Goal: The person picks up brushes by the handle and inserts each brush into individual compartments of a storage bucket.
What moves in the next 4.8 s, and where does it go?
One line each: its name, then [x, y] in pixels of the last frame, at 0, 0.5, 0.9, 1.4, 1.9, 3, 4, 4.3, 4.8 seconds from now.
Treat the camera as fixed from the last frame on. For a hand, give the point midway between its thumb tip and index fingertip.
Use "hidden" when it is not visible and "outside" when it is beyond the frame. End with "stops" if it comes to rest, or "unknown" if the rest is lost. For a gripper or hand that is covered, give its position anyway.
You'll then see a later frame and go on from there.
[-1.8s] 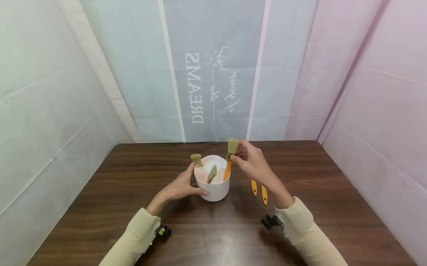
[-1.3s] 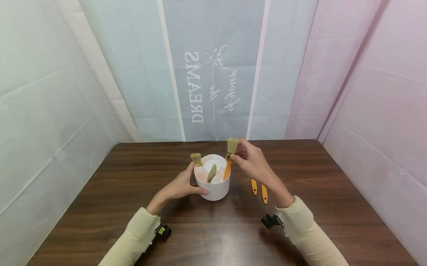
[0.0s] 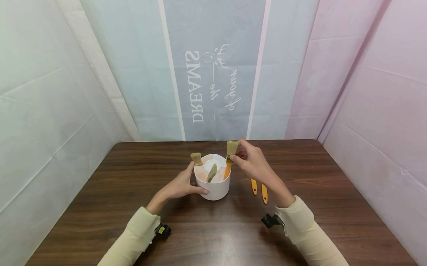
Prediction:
right hand: [234, 155] [234, 155] [234, 156] [234, 157] [233, 158] [231, 161] [241, 161] [250, 161] [260, 161]

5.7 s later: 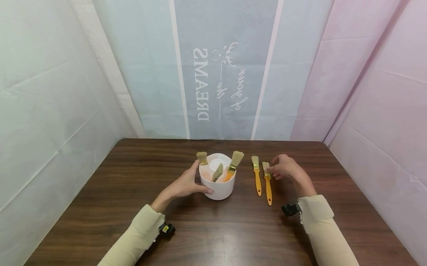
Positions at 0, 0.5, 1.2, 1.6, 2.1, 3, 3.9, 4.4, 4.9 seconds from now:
narrow paintbrush with orange handle: [268, 182] [269, 182] [270, 181] [270, 179] [270, 175] [270, 172] [269, 171] [268, 169] [267, 166]
right hand: [274, 169] [273, 170] [269, 175] [271, 172] [273, 166] [272, 161] [271, 159] [270, 157] [267, 155]

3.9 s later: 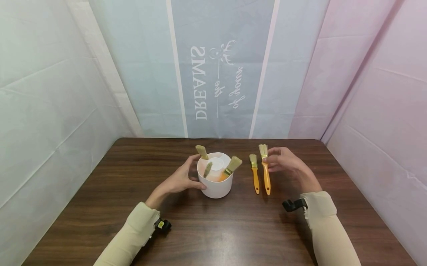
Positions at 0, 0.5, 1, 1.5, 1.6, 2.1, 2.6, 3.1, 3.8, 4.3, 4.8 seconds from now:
narrow paintbrush with orange handle: [266, 169] [264, 168] [263, 165] [261, 163] [260, 162] [258, 157] [257, 152] [255, 152] [251, 152] [249, 149] [246, 147]
right hand: [269, 157] [268, 155] [265, 153] [263, 149] [263, 149] [262, 144] [263, 140] [261, 140] [259, 141] [257, 139] [254, 137]

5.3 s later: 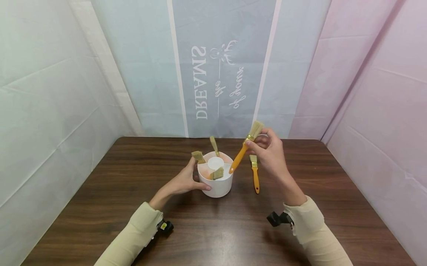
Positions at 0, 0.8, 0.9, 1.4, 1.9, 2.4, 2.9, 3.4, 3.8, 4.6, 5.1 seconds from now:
narrow paintbrush with orange handle: [244, 148] [241, 150] [241, 150] [241, 151] [240, 153] [239, 153] [238, 154] [237, 155] [236, 156] stops
right hand: [253, 138] [249, 142] [249, 142] [250, 141] [249, 142] [248, 143] [246, 145] [245, 145] [244, 146] [242, 149] [242, 149]

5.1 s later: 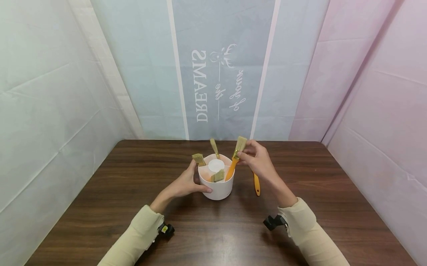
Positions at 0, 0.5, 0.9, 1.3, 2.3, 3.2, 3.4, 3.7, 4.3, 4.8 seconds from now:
right hand: [242, 151] [242, 153] [241, 155] [241, 156] [239, 159] [237, 161] stops

